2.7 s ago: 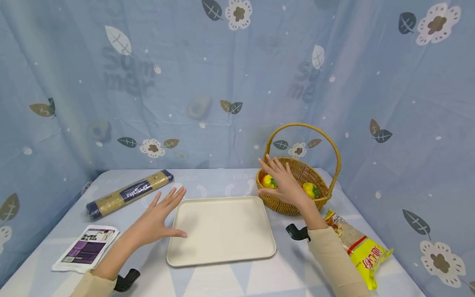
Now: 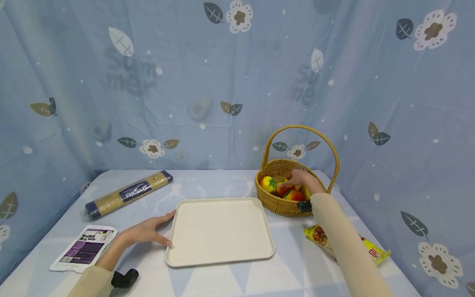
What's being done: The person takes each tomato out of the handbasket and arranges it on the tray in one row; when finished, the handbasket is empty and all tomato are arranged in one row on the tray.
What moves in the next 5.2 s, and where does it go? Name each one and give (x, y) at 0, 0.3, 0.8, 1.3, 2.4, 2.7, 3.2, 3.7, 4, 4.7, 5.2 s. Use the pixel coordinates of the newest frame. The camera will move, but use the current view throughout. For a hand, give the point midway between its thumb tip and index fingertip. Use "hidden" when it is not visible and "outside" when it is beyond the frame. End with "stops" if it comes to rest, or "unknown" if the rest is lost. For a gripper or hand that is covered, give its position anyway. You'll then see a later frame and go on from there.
yellow-red tomato with green stem: (283, 189) (282, 187) (284, 182) (286, 179) (287, 175) (285, 176) (280, 177) (272, 179) (264, 181) (251, 190) (244, 194)
right hand: (283, 187) (284, 186) (283, 179) (284, 175) (287, 173) (286, 174) (281, 177) (272, 179) (266, 181) (253, 189) (245, 192)

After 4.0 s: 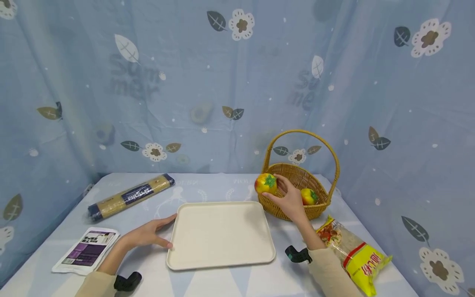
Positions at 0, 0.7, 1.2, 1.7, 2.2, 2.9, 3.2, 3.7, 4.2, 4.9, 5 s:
yellow-red tomato with green stem: (266, 184) (253, 193) (246, 195) (236, 203) (225, 208) (210, 221) (203, 224) (196, 225) (189, 226) stops
right hand: (267, 185) (254, 192) (246, 195) (237, 202) (226, 207) (209, 220) (202, 223) (194, 223) (187, 222) stops

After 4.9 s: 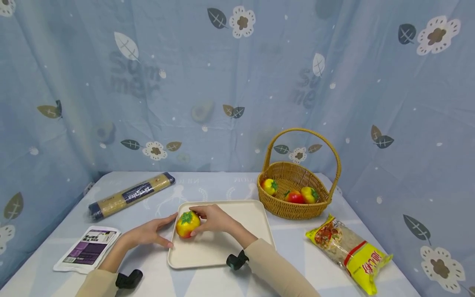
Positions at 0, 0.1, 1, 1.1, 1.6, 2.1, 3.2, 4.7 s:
right hand: (188, 221) (187, 223) (187, 223) (186, 223) (186, 223) (186, 224) (203, 221) (255, 202)

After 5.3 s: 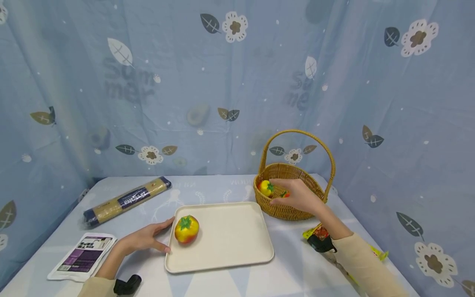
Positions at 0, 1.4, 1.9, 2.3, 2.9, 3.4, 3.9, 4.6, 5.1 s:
yellow-red tomato with green stem: (292, 198) (292, 198) (292, 198) (292, 198) (290, 198) (287, 192) (287, 187) (282, 183) (272, 187)
right hand: (268, 192) (281, 188) (285, 189) (285, 195) (286, 196) (284, 191) (287, 186) (282, 184) (272, 188)

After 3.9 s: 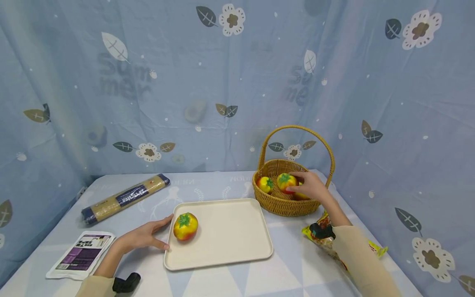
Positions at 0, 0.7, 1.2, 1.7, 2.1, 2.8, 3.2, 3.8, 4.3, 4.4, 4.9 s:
yellow-red tomato with green stem: (286, 183) (281, 180) (271, 184) (259, 188) (242, 191) (222, 196) (214, 208) (213, 221) stops
right hand: (286, 182) (281, 180) (271, 184) (260, 190) (243, 192) (222, 196) (214, 207) (211, 219) stops

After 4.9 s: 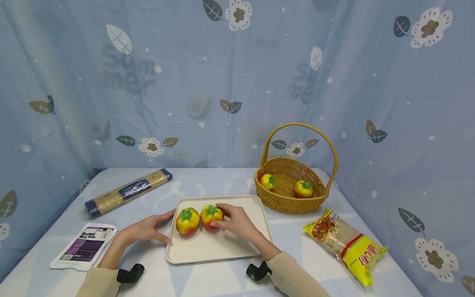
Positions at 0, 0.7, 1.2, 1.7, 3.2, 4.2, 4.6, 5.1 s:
right hand: (211, 214) (211, 216) (210, 217) (211, 218) (222, 210) (258, 190) (273, 179) (289, 174)

